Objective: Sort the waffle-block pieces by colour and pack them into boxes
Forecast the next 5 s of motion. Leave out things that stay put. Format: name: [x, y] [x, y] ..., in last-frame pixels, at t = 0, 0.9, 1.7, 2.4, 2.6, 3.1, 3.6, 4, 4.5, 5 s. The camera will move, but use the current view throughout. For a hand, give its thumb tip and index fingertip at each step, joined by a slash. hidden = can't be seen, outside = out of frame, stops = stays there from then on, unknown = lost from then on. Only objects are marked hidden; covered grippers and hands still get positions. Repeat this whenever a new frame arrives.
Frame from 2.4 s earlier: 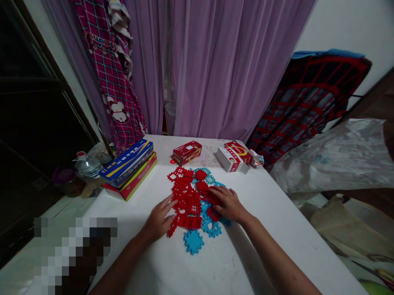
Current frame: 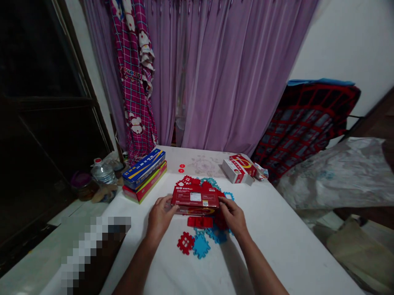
left hand: [175, 205]/[174, 198] [173, 204]/[173, 192] [176, 202]/[178, 191] [177, 199]/[174, 187] [181, 197]/[175, 185] [173, 188]/[173, 182] [172, 191]/[183, 182] [176, 194]/[184, 182] [176, 189]/[180, 184] [178, 187]/[181, 186]
right hand: [219, 202]/[217, 199] [209, 209]/[208, 188] [209, 203]/[206, 192] [219, 184]/[216, 189] [222, 176]/[220, 188] [219, 190]/[217, 188] [214, 194]/[213, 189] [208, 196]/[210, 191] [223, 198]/[214, 189] [218, 193]/[215, 192]

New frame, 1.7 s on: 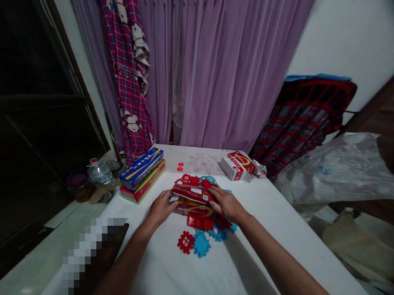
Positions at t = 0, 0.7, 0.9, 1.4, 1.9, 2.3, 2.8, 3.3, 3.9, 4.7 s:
dark red box with white label: [192, 200] [196, 197] [196, 194] [194, 194] [194, 197] [194, 197] [195, 198] [195, 198] [196, 192] [204, 175]
bunch of yellow waffle blocks: hidden [194, 197] [194, 198] [193, 199] [192, 198] [191, 198] [193, 199] [194, 198] [197, 195] [208, 208]
left hand: [175, 202]/[177, 190] [176, 198]/[173, 187] [180, 196]/[173, 184] [172, 187]/[171, 181] [171, 190]/[182, 181] [175, 193]/[183, 181] [175, 188]/[178, 183] [177, 186]/[180, 184] [179, 181]/[181, 181] [184, 179]/[183, 179]
right hand: [209, 201]/[205, 190] [218, 182]/[215, 187] [221, 174]/[219, 185] [219, 188]/[216, 185] [213, 192]/[212, 187] [207, 194]/[209, 189] [223, 196]/[213, 186] [217, 190]/[214, 189] [218, 185]/[214, 183] [229, 188]/[226, 179]

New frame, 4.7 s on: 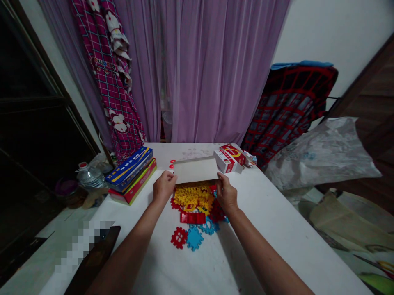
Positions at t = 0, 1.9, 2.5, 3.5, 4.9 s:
dark red box with white label: [196, 172] [191, 153] stops
long blue box: [129, 168] hidden [201, 190] [200, 187] [198, 194]
right hand: [219, 182]/[217, 174] [217, 169]/[215, 169] [225, 181]/[221, 172] [223, 195]/[214, 177] [216, 192]/[218, 179]

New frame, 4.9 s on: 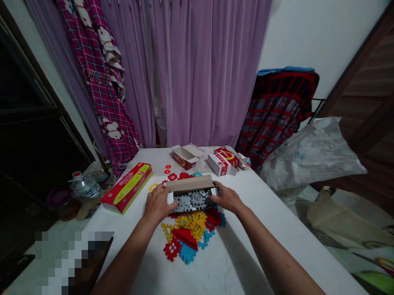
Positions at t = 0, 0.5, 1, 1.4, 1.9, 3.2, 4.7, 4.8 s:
long blue box: [191, 197] [189, 200] [188, 202] [188, 203] [189, 184] [189, 153] [185, 148] [185, 148]
bunch of grey waffle blocks: [192, 201] [189, 204] [188, 206] [187, 206] [189, 198] [179, 212] stops
left hand: [175, 200]/[171, 189] [158, 200]/[165, 191] [161, 200]/[162, 196] [161, 200]/[164, 195] [163, 190]/[165, 183] [166, 152]/[168, 151] [129, 190]/[123, 189] [131, 192]/[124, 190]
right hand: [210, 195]/[212, 182] [220, 195]/[211, 189] [215, 194]/[208, 190] [215, 197]/[206, 192] [216, 191]/[211, 180] [221, 183]/[225, 169] [229, 214]/[227, 205] [230, 214]/[228, 206]

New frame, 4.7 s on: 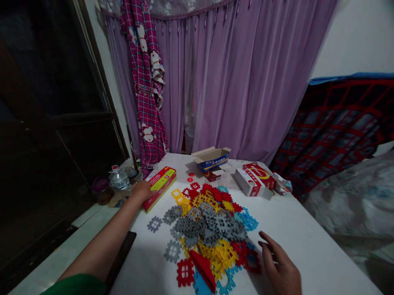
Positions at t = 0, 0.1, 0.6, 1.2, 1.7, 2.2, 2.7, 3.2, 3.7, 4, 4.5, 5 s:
long red and lime box: [158, 186] [158, 187] [156, 190] [183, 189] [194, 192] [185, 198] [182, 187] [176, 191] [186, 186] [204, 186] [217, 179] [171, 168]
brown cardboard insert: hidden hidden hidden hidden hidden hidden hidden hidden hidden hidden [212, 201] [180, 185]
bunch of lime green waffle blocks: hidden hidden hidden [186, 192] [186, 196] [186, 200] [186, 205] [185, 208] [190, 205] [193, 207] [187, 217] [187, 217]
left hand: [155, 191]/[150, 188] [157, 193]/[151, 189] [156, 190]/[151, 183] [178, 186]/[178, 182] [188, 196]/[188, 195] [175, 229]/[178, 207] [167, 206]/[168, 209] [160, 206]/[159, 218] [166, 200]/[169, 209] [177, 193]/[180, 198] [190, 184]/[189, 187] [156, 181]/[157, 185]
right hand: [262, 246]/[258, 235] [264, 248]/[260, 236] [263, 249]/[259, 236] [246, 217]/[241, 210] [216, 191]/[214, 181] [215, 192]/[209, 185] [207, 171]/[210, 168] [196, 177]/[198, 176] [211, 178]/[211, 183] [229, 187]/[228, 190] [244, 182]/[241, 185] [194, 164]/[195, 157]

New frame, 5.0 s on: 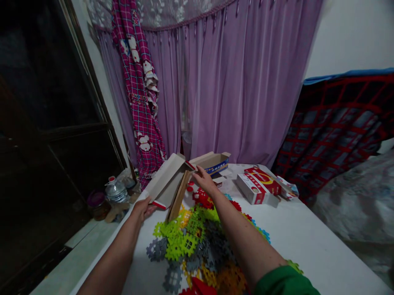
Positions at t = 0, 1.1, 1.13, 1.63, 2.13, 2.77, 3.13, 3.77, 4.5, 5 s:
long red and lime box: [168, 180] [173, 170] [173, 170] [167, 178] [169, 179] [168, 181] [168, 181] [171, 177] stops
brown cardboard insert: [179, 197] [177, 192] [177, 192] [186, 183] [189, 180] [175, 185] [176, 185] [174, 175] stops
bunch of red waffle blocks: [206, 200] [206, 200] [206, 200] [206, 200] [206, 200] [206, 200] [206, 200] [206, 200] outside [198, 257]
bunch of blue waffle blocks: [262, 234] [262, 234] [262, 234] [262, 234] [262, 234] [262, 234] [262, 234] [262, 234] outside [219, 278]
bunch of yellow waffle blocks: [225, 277] [225, 277] [225, 277] [225, 277] [225, 277] [225, 277] [225, 277] [225, 277] [227, 287] [219, 243]
bunch of grey waffle blocks: [200, 256] [200, 256] [200, 256] [200, 256] [200, 256] [200, 256] [200, 256] [200, 256] [227, 247] [222, 223]
bunch of lime green waffle blocks: [188, 232] [188, 232] [188, 232] [188, 232] [188, 232] [188, 232] [188, 232] [188, 232] [208, 224] [201, 216]
left hand: [153, 195]/[154, 199] [167, 186]/[164, 187] [166, 185]/[163, 188] [158, 184]/[158, 190] [159, 190]/[159, 199] [163, 192]/[163, 198] [163, 193]/[163, 199] [168, 196]/[164, 191] outside/[220, 254] [196, 254]/[197, 242]
right hand: [192, 174]/[193, 166] [175, 209]/[181, 198] [176, 207]/[181, 199] [183, 198]/[185, 187] [187, 193]/[187, 179] [180, 180]/[178, 176] [183, 184]/[179, 177] [296, 249]/[296, 241] [235, 234]/[231, 212] [229, 250]/[228, 232]

